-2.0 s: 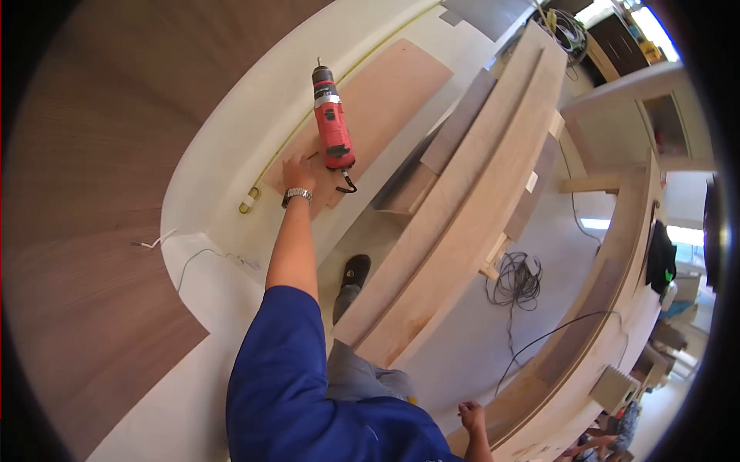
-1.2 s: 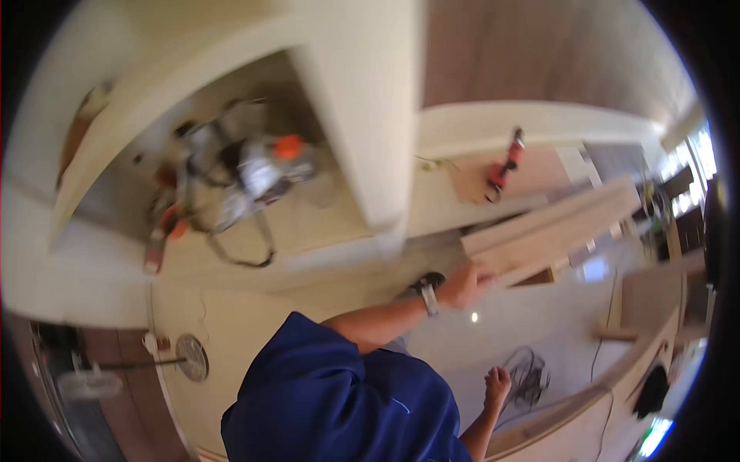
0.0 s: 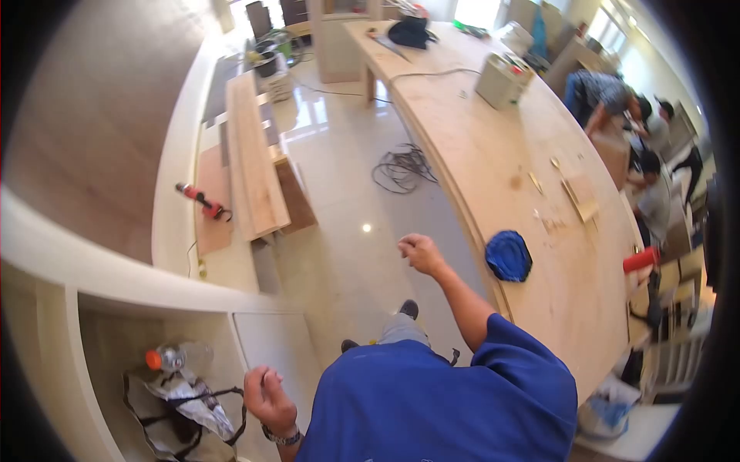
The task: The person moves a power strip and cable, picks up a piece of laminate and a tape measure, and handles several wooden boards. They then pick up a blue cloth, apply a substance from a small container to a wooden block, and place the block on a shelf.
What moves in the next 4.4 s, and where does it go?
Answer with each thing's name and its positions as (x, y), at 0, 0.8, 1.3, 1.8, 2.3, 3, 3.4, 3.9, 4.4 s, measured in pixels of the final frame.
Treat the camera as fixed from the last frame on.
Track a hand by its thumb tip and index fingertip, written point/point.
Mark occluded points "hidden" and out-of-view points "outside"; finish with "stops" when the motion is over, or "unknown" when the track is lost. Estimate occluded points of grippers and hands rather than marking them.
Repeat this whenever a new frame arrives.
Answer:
hand saw with orange handle: (391, 47) (391, 47) (391, 47) (391, 47) (391, 47) (386, 51) (381, 50) (419, 39) (416, 29)
grey cable: (419, 74) (419, 74) (419, 74) (419, 74) (419, 74) (439, 63) (434, 67) (427, 47) (399, 35)
left hand: (265, 375)/(271, 371) (444, 209)/(440, 205) (332, 137)/(329, 134) (349, 61)/(348, 60) (363, 41)/(365, 42) (367, 33)/(372, 31) (363, 31)/(368, 28) (389, 27)/(393, 23) (392, 46)/(399, 47)
right hand: (403, 246)/(403, 249) (524, 263)/(521, 264) (443, 131)/(444, 138) (419, 79)/(420, 84) (406, 65)/(408, 72) (396, 73)/(397, 78) (394, 78)/(394, 83) (393, 57)/(394, 63) (371, 45)/(369, 48)

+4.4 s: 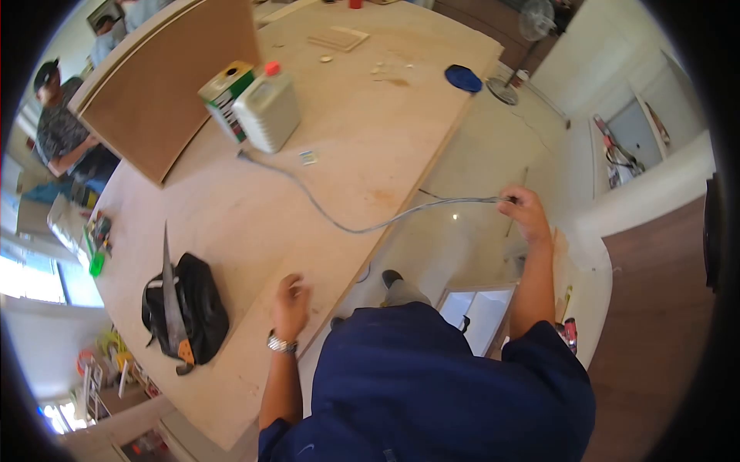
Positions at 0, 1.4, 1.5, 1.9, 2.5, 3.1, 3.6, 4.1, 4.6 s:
grey cable: (364, 230) (489, 106) (491, 103) (481, 103) (464, 115) stops
single dark screw: (380, 78) (380, 78) (380, 78) (380, 78) (380, 78) (380, 78) (371, 78) (537, 162) hidden
left hand: (304, 289)/(296, 277) (463, 95)/(462, 94) (462, 98)/(462, 98) (480, 159)/(475, 160) (463, 159)/(455, 161) (453, 102)/(449, 102) (491, 139)/(488, 143) (538, 160)/(537, 163) (606, 142)/(607, 142)
right hand: (498, 206)/(505, 203) (492, 129)/(493, 131) (488, 128)/(489, 130) (478, 131)/(479, 134) (486, 131)/(477, 134) (422, 60)/(421, 62) (376, 85)/(375, 87) (534, 162)/(531, 162) (510, 201)/(505, 199)

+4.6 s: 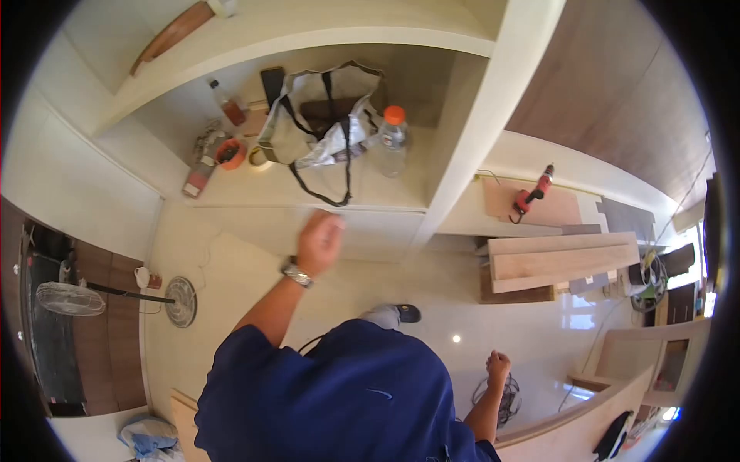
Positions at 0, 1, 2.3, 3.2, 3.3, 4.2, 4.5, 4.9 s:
round metal can lid: outside outside outside outside outside (546, 375) (528, 355) (560, 447)
small pale wood scraps: outside outside outside outside outside (512, 410) hidden hidden
left hand: (338, 224)/(338, 221) (405, 274)/(413, 266) outside outside outside (543, 385)/(545, 380) (526, 364)/(527, 361) (555, 449)/(560, 448)
right hand: (493, 351)/(489, 355) outside outside outside outside (514, 410)/(508, 412) (516, 411)/(511, 415) outside

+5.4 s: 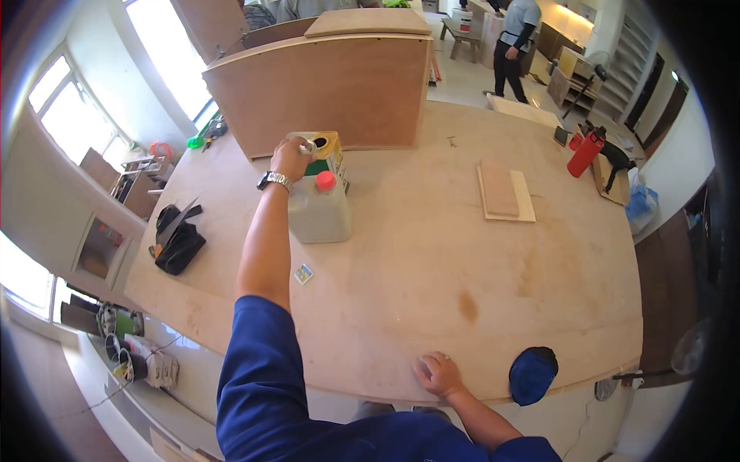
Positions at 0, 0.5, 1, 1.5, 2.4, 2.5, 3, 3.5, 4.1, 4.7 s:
stack of two small plywood boards: (505, 192) (505, 192) (505, 192) (505, 192) (468, 218) (444, 236) (413, 260) stops
few small dark screws: (451, 141) (451, 141) (451, 141) (451, 141) (451, 141) (451, 141) (451, 141) (451, 141) (454, 145) (482, 157)
left hand: (312, 158)/(304, 144) (322, 146)/(317, 135) (323, 150)/(319, 140) (315, 150)/(311, 141) (400, 412)/(394, 404) (428, 363)/(423, 350) (416, 268)/(390, 254) (413, 264)/(388, 248) stops
right hand: (418, 370)/(424, 361) (416, 369)/(423, 358) (416, 369)/(423, 358) (442, 349)/(446, 342) (481, 238)/(501, 215) (462, 257)/(482, 228) (468, 236)/(469, 234) (460, 156)/(464, 148) (455, 145)/(452, 145) (481, 143)/(478, 149)

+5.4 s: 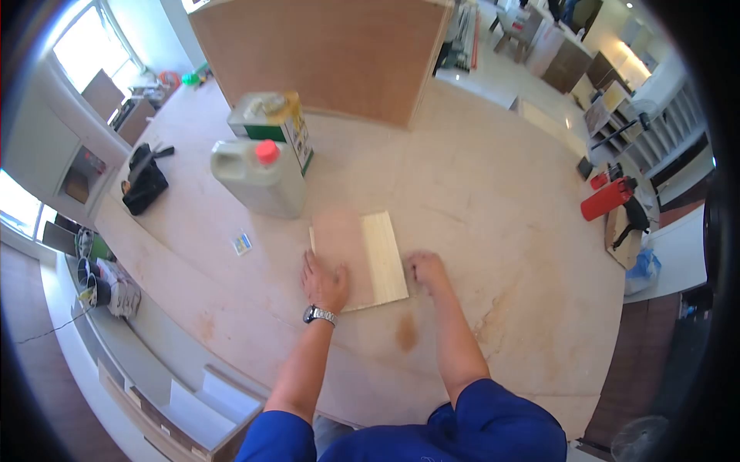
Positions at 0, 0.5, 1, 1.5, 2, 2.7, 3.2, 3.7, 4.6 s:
stack of two small plywood boards: (358, 261) (361, 304) (249, 428) outside outside outside outside hidden hidden
few small dark screws: (414, 271) (422, 301) (391, 321) (272, 449) outside outside hidden hidden hidden
left hand: (343, 266)/(311, 251) (338, 310)/(319, 303) (247, 439)/(248, 427) outside outside outside outside unknown
right hand: (411, 257)/(407, 262) (410, 302)/(409, 298) (386, 313)/(377, 310) (261, 452)/(257, 445) outside unknown

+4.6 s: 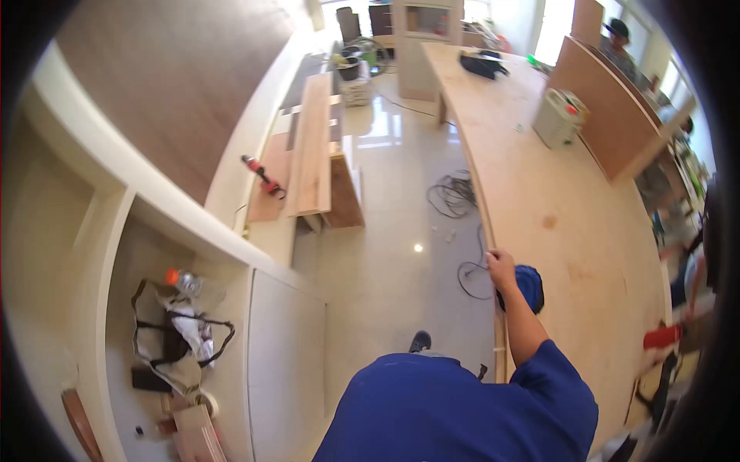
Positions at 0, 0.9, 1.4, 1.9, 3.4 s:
blue cloth cap: (525, 289) (526, 290) (486, 223) (321, 140) (381, 169)
left hand: (213, 418)/(205, 421) (434, 290)/(432, 283) (461, 236)/(468, 231) (320, 150)/(315, 150) (509, 377)/(508, 383)
right hand: (487, 254)/(486, 255) (526, 306)/(536, 312) (496, 241)/(496, 241) (456, 295)/(457, 300) outside

